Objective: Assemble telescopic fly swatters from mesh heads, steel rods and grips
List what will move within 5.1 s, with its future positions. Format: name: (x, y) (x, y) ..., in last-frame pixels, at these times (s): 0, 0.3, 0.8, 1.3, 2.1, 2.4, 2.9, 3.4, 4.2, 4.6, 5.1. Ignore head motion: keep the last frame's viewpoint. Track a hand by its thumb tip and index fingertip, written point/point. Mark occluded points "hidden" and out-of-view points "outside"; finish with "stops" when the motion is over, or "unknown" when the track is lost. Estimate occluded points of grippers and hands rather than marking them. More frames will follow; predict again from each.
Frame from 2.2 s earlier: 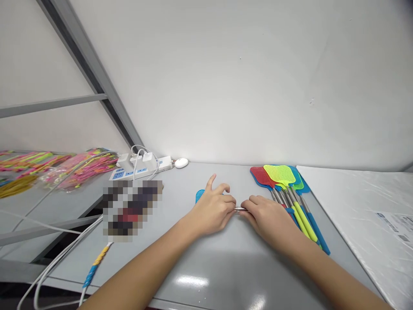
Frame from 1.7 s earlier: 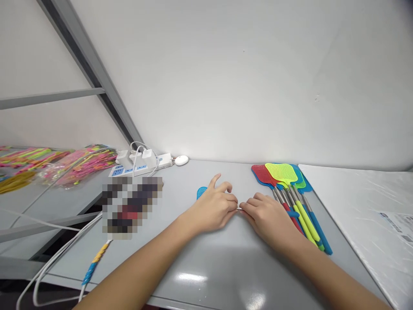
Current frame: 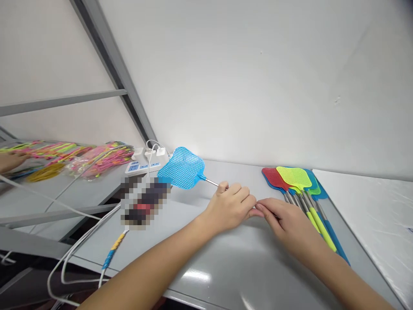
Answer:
blue telescopic fly swatter: (221, 185) (238, 189) (243, 194) (199, 175) (196, 176) (179, 167) (187, 166) (186, 171) (185, 169) (189, 181) (230, 180)
left hand: (263, 215)/(247, 203) (237, 187)/(225, 186) (246, 194)/(236, 196) (240, 190)/(228, 189) (241, 186)/(233, 191) (218, 172)/(210, 182) (218, 170)/(213, 178) (236, 181)/(226, 186) (228, 176)/(221, 178) (254, 196)/(246, 198) (234, 182)/(228, 181)
right hand: (261, 208)/(260, 218) (269, 207)/(268, 209) (294, 216)/(294, 215) (257, 199)/(259, 200) (268, 203)/(270, 200) (261, 202)/(266, 208) (280, 192)/(289, 198) (268, 199)/(282, 205) (292, 191)/(298, 195) (268, 204)/(280, 211) (283, 197)/(294, 202)

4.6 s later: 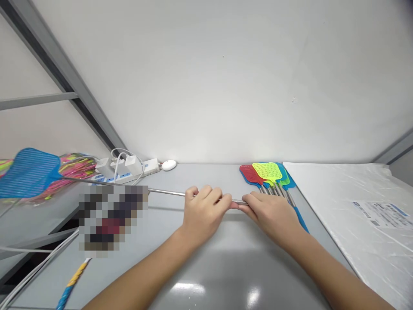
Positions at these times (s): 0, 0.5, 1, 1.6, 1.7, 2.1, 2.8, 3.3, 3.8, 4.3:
blue telescopic fly swatter: (161, 192) (206, 185) (200, 186) (184, 197) (187, 194) (215, 186) (222, 203) (238, 191) (246, 203) (236, 191)
left hand: (230, 198)/(222, 201) (210, 186)/(205, 186) (205, 185)/(205, 190) (228, 203)/(226, 203) (223, 198)/(218, 197) (205, 187)/(200, 187) (231, 207)/(227, 207) (212, 187)/(210, 175) (215, 181)/(214, 187) (204, 175)/(203, 179)
right hand: (243, 204)/(255, 208) (256, 194)/(267, 198) (264, 192)/(276, 195) (241, 206)/(257, 210) (246, 201)/(260, 205) (263, 191)/(279, 196) (243, 207)/(258, 213) (260, 194)/(275, 200) (251, 202)/(265, 206) (255, 199)/(261, 196)

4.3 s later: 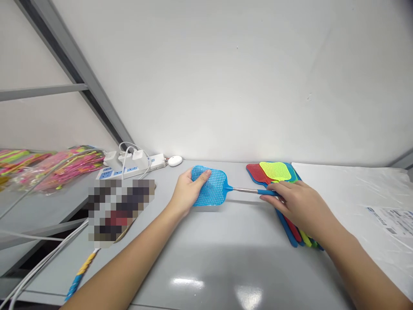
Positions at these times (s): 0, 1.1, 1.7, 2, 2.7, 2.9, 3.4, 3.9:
blue telescopic fly swatter: (244, 189) (237, 201) (239, 198) (235, 200) (232, 196) (230, 197) (232, 193) (232, 186)
left hand: (213, 172)/(210, 176) (203, 167)/(209, 170) (204, 173)/(213, 174) (222, 197)/(221, 179) (216, 190)/(225, 190) (217, 189)/(227, 189) (219, 188)/(224, 178) (234, 197)/(237, 192)
right hand: (264, 198)/(269, 195) (259, 208)/(260, 205) (261, 212)/(254, 200) (254, 210)/(250, 201) (249, 211)/(251, 213) (249, 204)/(248, 222) (249, 202)/(248, 219) (241, 211)/(246, 214)

